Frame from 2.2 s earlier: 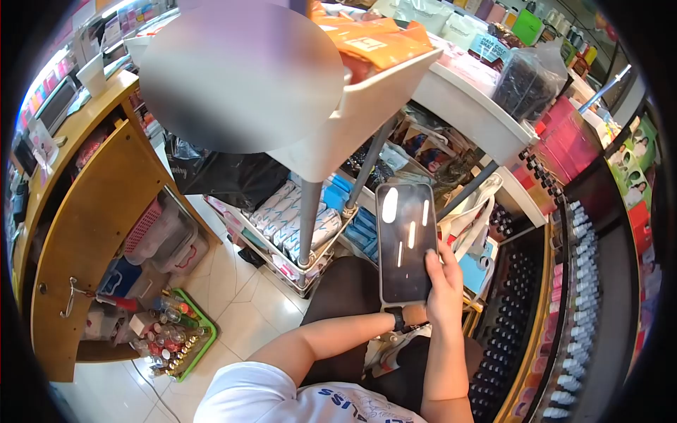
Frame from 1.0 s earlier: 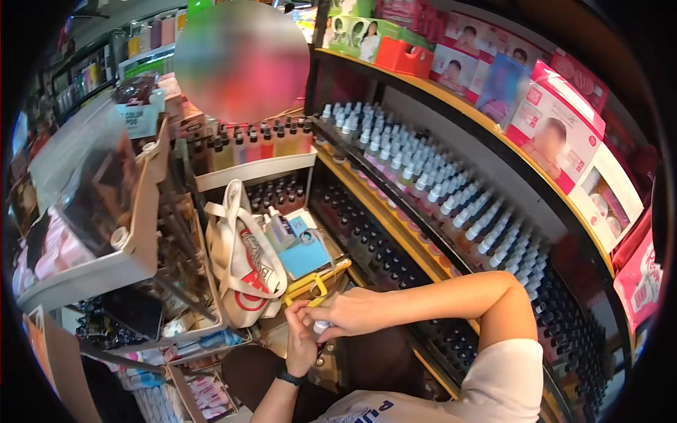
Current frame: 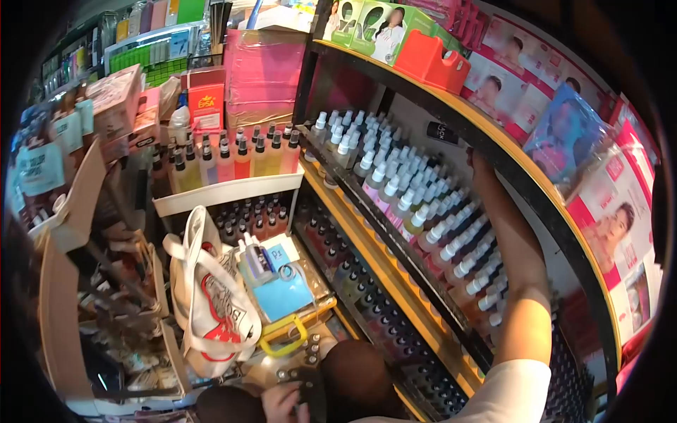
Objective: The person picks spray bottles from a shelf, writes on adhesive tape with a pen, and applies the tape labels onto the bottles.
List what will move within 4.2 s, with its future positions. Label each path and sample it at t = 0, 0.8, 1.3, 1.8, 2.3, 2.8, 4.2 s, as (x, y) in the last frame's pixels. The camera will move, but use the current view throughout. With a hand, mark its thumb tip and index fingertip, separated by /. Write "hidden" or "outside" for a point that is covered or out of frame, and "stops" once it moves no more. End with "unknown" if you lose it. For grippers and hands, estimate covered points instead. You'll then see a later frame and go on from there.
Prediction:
spray bottle with navy label: (446, 133) (418, 144) (415, 145) hidden hidden hidden hidden
left hand: (304, 401)/(295, 390) (302, 357)/(301, 352) (302, 358)/(301, 355) (279, 370)/(274, 365) (265, 379)/(257, 376) (267, 380)/(258, 375) (239, 365)/(247, 348)
right hand: (476, 134)/(471, 141) (416, 137)/(423, 134) (415, 141)/(423, 136) (362, 146)/(363, 134) (284, 379)/(279, 375) (280, 372)/(277, 369) (445, 219)/(443, 221)

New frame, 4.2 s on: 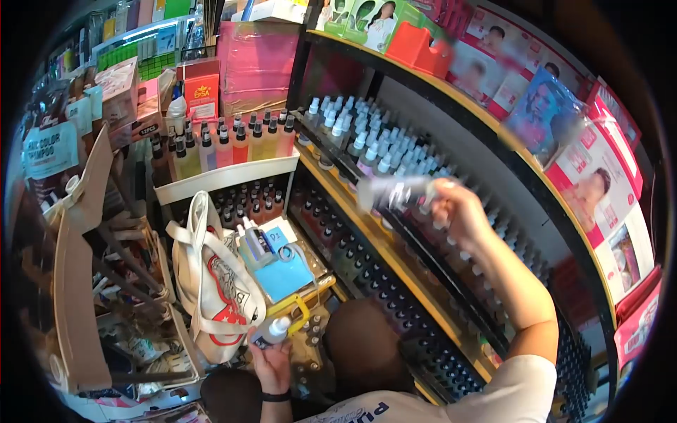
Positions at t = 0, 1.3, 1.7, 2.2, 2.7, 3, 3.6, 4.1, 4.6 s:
spray bottle with navy label: (398, 194) (394, 124) hidden hidden hidden hidden hidden hidden hidden
spray bottle with navy label: (269, 333) (285, 331) (300, 263) (384, 111) (397, 112) (392, 120) hidden hidden hidden
left hand: (250, 344)/(255, 327) (259, 333)/(261, 323) (268, 272)/(270, 260) (318, 259)/(309, 239) (298, 305)/(300, 302) (293, 304)/(295, 302) (291, 307)/(293, 304) (287, 308)/(290, 304) (288, 313)/(290, 309)
right hand: (437, 186)/(435, 188) (392, 126)/(400, 120) (349, 126)/(342, 131) (412, 103)/(409, 109) (401, 93)/(406, 94) (389, 120)/(391, 116) (368, 102)/(367, 99) (367, 109)/(363, 104) (357, 90)/(360, 88)

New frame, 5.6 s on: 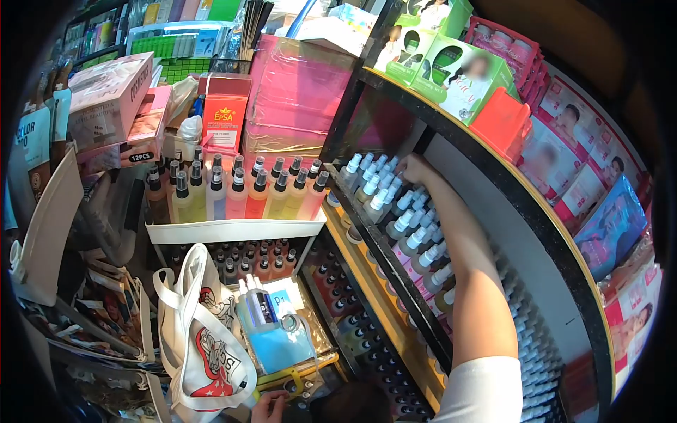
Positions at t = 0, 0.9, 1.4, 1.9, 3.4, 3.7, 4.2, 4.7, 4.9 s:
bluish spray bottle with white cap: hidden hidden hidden (394, 209) (383, 201) (378, 203) hidden hidden hidden
right hand: (401, 176)/(399, 173) (415, 178)/(414, 174) (417, 197)/(414, 189) (405, 200)/(400, 189) (389, 188)/(384, 167) (386, 207)/(382, 188) (348, 275)/(347, 252) outside outside

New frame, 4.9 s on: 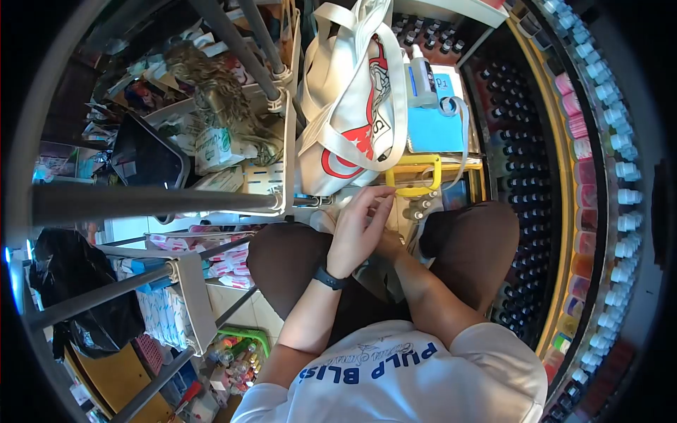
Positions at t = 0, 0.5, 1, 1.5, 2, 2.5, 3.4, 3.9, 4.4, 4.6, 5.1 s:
spray bottle with navy label: hidden hidden (463, 207) hidden (608, 66) (590, 48) hidden hidden hidden hidden hidden
spray bottle with navy label: hidden hidden (449, 241) (439, 213) (438, 194) (433, 193) (442, 192) (434, 188) (435, 184) (439, 183) (435, 176)
left hand: (388, 200)/(390, 189) (385, 194)/(385, 184) (411, 202)/(431, 198) (415, 183)/(438, 184) (415, 166)/(433, 171) (410, 168)/(423, 169) (417, 168)/(433, 172) (407, 169)/(426, 171) (402, 167)/(425, 170) (402, 167)/(427, 171) (400, 160)/(426, 164)
right hand: (372, 237)/(364, 229) (370, 225)/(363, 216) (492, 234)/(496, 211) unknown

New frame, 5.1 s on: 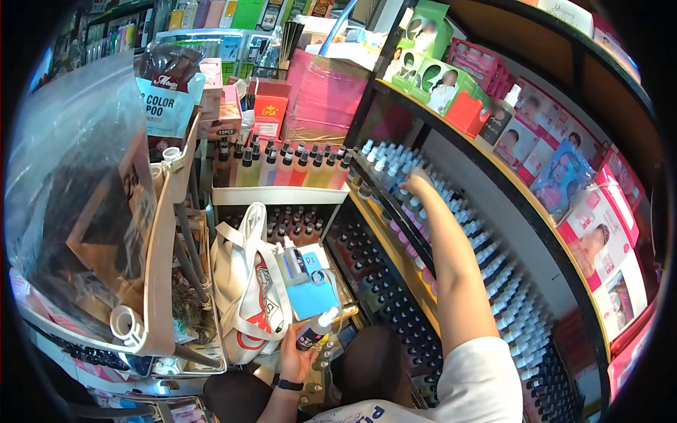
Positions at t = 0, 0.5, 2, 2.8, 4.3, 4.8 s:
spray bottle with navy label: (314, 331) (315, 331) (333, 333) (418, 168) hidden hidden
spray bottle with black and pink label: (408, 197) (445, 171) (520, 143) stops
left hand: (288, 328)/(306, 325) (291, 329)/(308, 327) (300, 340)/(319, 328) (315, 333)/(322, 329) (287, 343)/(296, 336) (281, 347)/(290, 342)
right hand: (400, 185)/(409, 182) (482, 126)/(482, 123) (351, 319)/(347, 305) (429, 153)/(433, 150) (304, 394)/(299, 385) (288, 391)/(284, 384)

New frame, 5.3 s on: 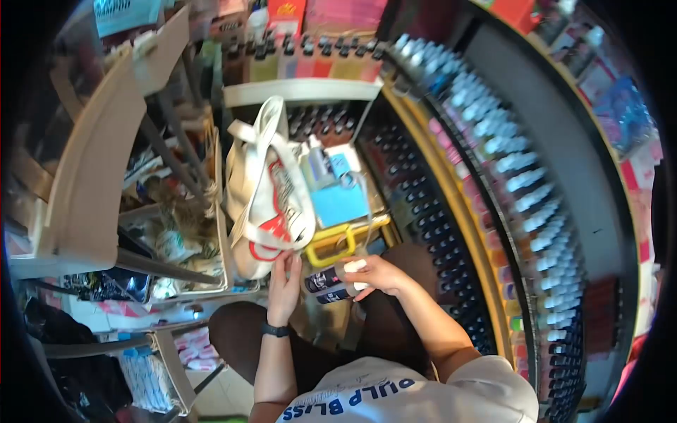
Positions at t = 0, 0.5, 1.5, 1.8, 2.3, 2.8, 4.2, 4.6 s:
spray bottle with navy label: (330, 277) (335, 232) (442, 75) (440, 83) (441, 90) hidden hidden hidden
spray bottle with navy label: (337, 293) (348, 266) (337, 258) (338, 257) (341, 258) (331, 260) stops
clear spray bottle with grey label: hidden hidden hidden hidden (429, 78) (472, 49) (601, 91) (601, 91)
left hand: (298, 261)/(294, 250) (304, 250)/(307, 232) (300, 231)/(320, 225) (300, 229)/(320, 224) (302, 231)/(322, 225) (294, 236)/(316, 230) (286, 236)/(311, 230) (288, 235)/(313, 229)
right hand: (343, 277)/(337, 265) (351, 218)/(354, 203) (453, 60)/(457, 58) (446, 75)/(449, 68) (431, 65)/(439, 56) (515, 7)/outside (426, 48)/(434, 57) (412, 51)/(427, 50)

